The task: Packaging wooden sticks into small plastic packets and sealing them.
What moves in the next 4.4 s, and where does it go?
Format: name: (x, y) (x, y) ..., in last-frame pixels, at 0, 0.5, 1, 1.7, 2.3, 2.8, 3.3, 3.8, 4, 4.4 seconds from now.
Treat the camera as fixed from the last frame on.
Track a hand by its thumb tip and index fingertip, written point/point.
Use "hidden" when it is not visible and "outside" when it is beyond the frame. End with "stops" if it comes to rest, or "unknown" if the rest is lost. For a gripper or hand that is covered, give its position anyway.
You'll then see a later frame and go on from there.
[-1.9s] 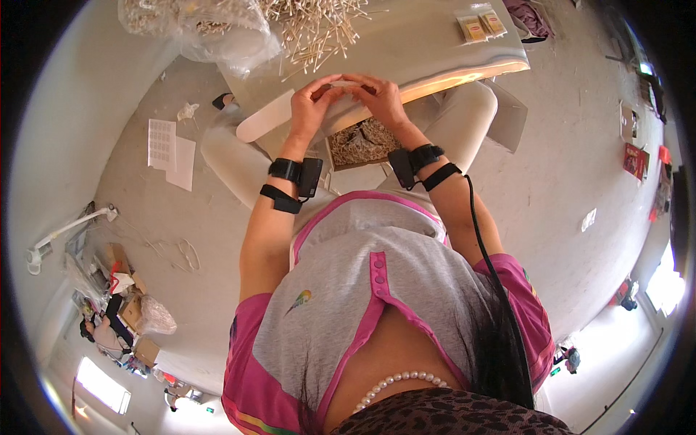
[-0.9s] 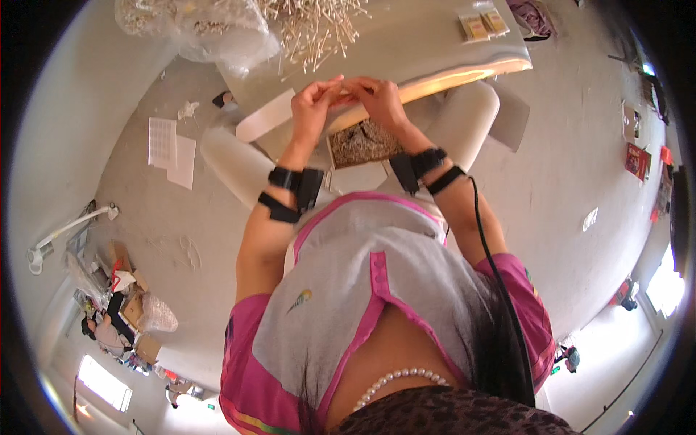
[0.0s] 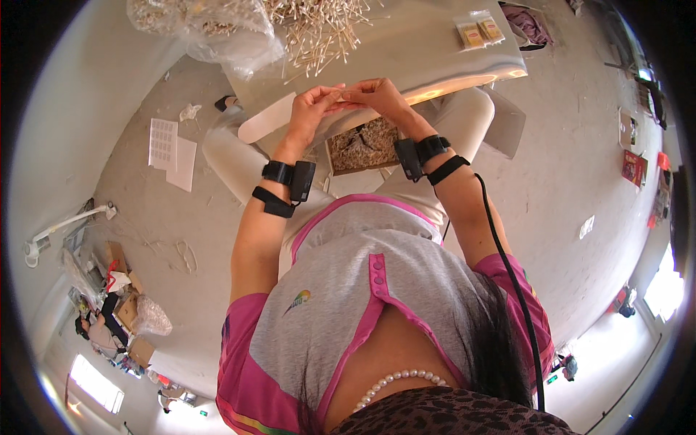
yellow-labelled packet of cotton swabs: (345, 96) (347, 96) (349, 89) (344, 106) (360, 94) (355, 109) (350, 116) (349, 114) stops
left hand: (337, 90)/(343, 89) (339, 90)/(344, 89) (342, 91)/(345, 85) (346, 105)/(344, 104) (337, 68)/(364, 81) (358, 116)/(369, 95) (355, 126)/(365, 109) (361, 129)/(369, 111) (364, 133)/(371, 117) (362, 134)/(366, 118)
right hand: (345, 93)/(343, 95) (349, 92)/(346, 95) (356, 78)/(355, 82) (348, 80)/(357, 84) (353, 87)/(337, 81) (345, 95)/(327, 93) (336, 110)/(326, 109) stops

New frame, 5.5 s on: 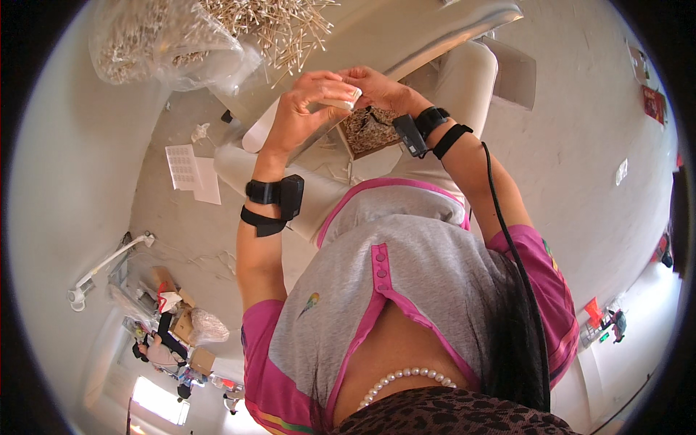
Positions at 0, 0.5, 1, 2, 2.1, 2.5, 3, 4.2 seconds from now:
yellow-labelled packet of cotton swabs: (343, 100) (329, 85) (336, 86) (341, 86) (344, 86) hidden hidden (340, 114)
left hand: (349, 114)/(354, 100) (313, 100)/(320, 84) (311, 64)/(287, 50) (327, 62)/(301, 43) (331, 59)/(307, 39) (331, 63)/(308, 41) unknown
right hand: (333, 77)/(324, 88) (337, 68)/(348, 69) (341, 73)/(348, 73) (345, 76)/(350, 76) (346, 77)/(348, 76) (347, 80)/(350, 80) (344, 77)/(352, 80) (334, 111)/(315, 106)

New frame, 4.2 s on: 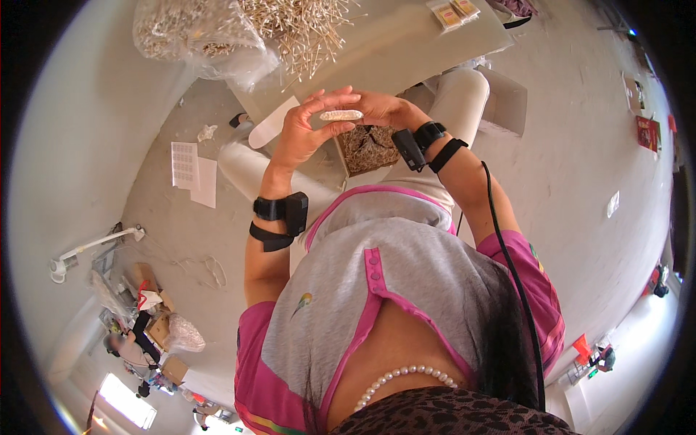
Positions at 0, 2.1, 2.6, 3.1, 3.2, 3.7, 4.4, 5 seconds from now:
yellow-labelled packet of cotton swabs: (341, 114) (336, 113) (330, 96) (340, 95) (339, 96) (341, 100) stops
left hand: (354, 126)/(356, 103) (326, 106)/(309, 78) (338, 98)/(332, 94) (337, 100)/(335, 89) (336, 98)/(335, 89) (335, 93)/(338, 92) (338, 95)/(340, 93) (334, 85)/(334, 86)
right hand: (337, 114)/(320, 109) (328, 95)/(329, 96) (331, 91)/(327, 88) (346, 98)/(344, 87) (346, 97)/(342, 87) (344, 93)/(340, 92) (348, 95)/(342, 97) (345, 85)/(344, 89)

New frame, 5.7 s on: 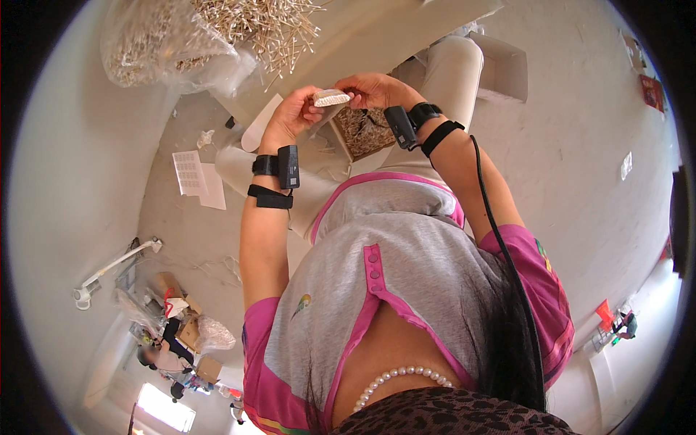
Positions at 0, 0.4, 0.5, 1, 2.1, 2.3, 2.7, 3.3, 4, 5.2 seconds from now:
yellow-labelled packet of cotton swabs: (332, 98) (332, 96) (334, 96) (337, 92) (338, 91) (338, 92) (336, 94) (336, 95) (332, 96) (396, 4)
left hand: (319, 86)/(323, 92) (320, 87)/(324, 92) (320, 87)/(325, 92) (324, 86)/(329, 90) (326, 85)/(328, 90) (326, 85)/(329, 90) (326, 87)/(333, 91) (324, 88)/(332, 93) (321, 87)/(328, 93) outside
right hand: (333, 85)/(334, 92) (334, 86)/(334, 92) (334, 86)/(334, 93) (336, 83)/(334, 92) (337, 84)/(337, 92) (337, 84)/(337, 93) (336, 85)/(337, 94) (335, 87)/(336, 96) (332, 84)/(335, 92) (352, 86)/(353, 105)

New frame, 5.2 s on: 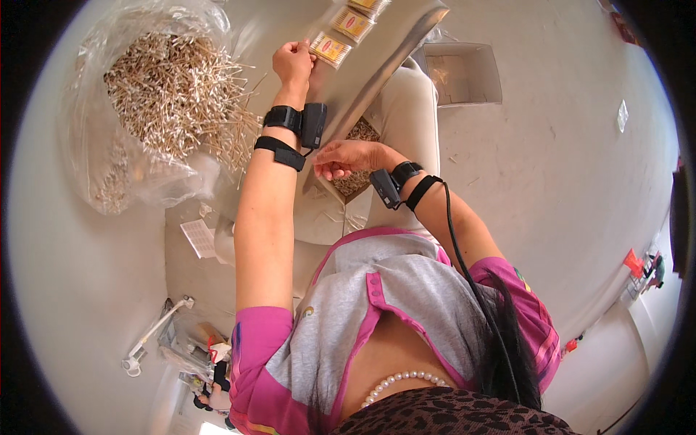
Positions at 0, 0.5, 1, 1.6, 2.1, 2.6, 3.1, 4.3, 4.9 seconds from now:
small empty clear plastic bag: hidden hidden hidden hidden hidden (236, 184) (245, 200) (246, 214) (249, 219)
left hand: (307, 38)/(308, 45) (310, 32)/(308, 34) (311, 110)/(311, 104) (224, 168)/(207, 173) (240, 157)/(232, 158) (233, 184)/(238, 182) (235, 221)/(243, 209) (251, 216)/(250, 214) (250, 221)/(250, 218)
right hand: (312, 159)/(319, 177) (309, 162)/(316, 175) (314, 145)/(316, 158) (315, 153)/(318, 160) (311, 161)/(314, 167) (274, 163)/(274, 156) (250, 195)/(241, 179) (248, 215)/(248, 210) (253, 214)/(252, 209)

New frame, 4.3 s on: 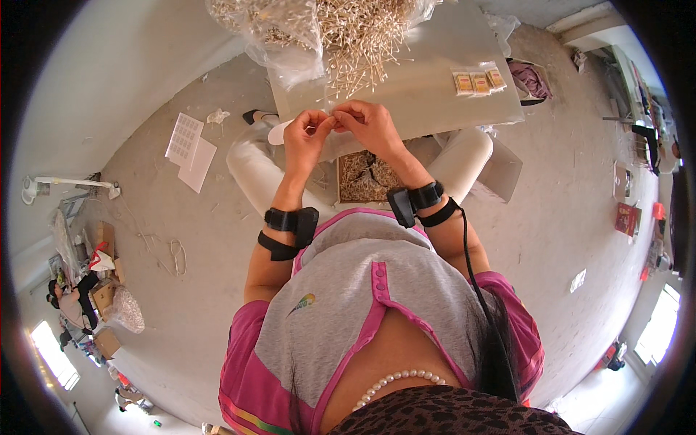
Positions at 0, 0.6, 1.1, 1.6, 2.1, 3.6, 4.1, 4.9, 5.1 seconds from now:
small empty clear plastic bag: (329, 114) (328, 119) (314, 125) (291, 138) (252, 134) (262, 138) (271, 134) (307, 127) (311, 129)
left hand: (329, 120)/(328, 118) (327, 121)/(327, 120) (308, 128)/(301, 131) (286, 152)/(283, 152) (263, 142)/(257, 143) (288, 148)/(282, 147) (297, 143)/(292, 143) (316, 128)/(312, 124) (347, 106)/(342, 99)
right hand: (338, 114)/(334, 113) (338, 118)/(337, 115) (319, 126)/(325, 124) (295, 148)/(297, 150) (264, 131)/(264, 121) (283, 130)/(279, 129) (293, 125)/(288, 124) (329, 126)/(328, 122) (367, 127)/(368, 125)

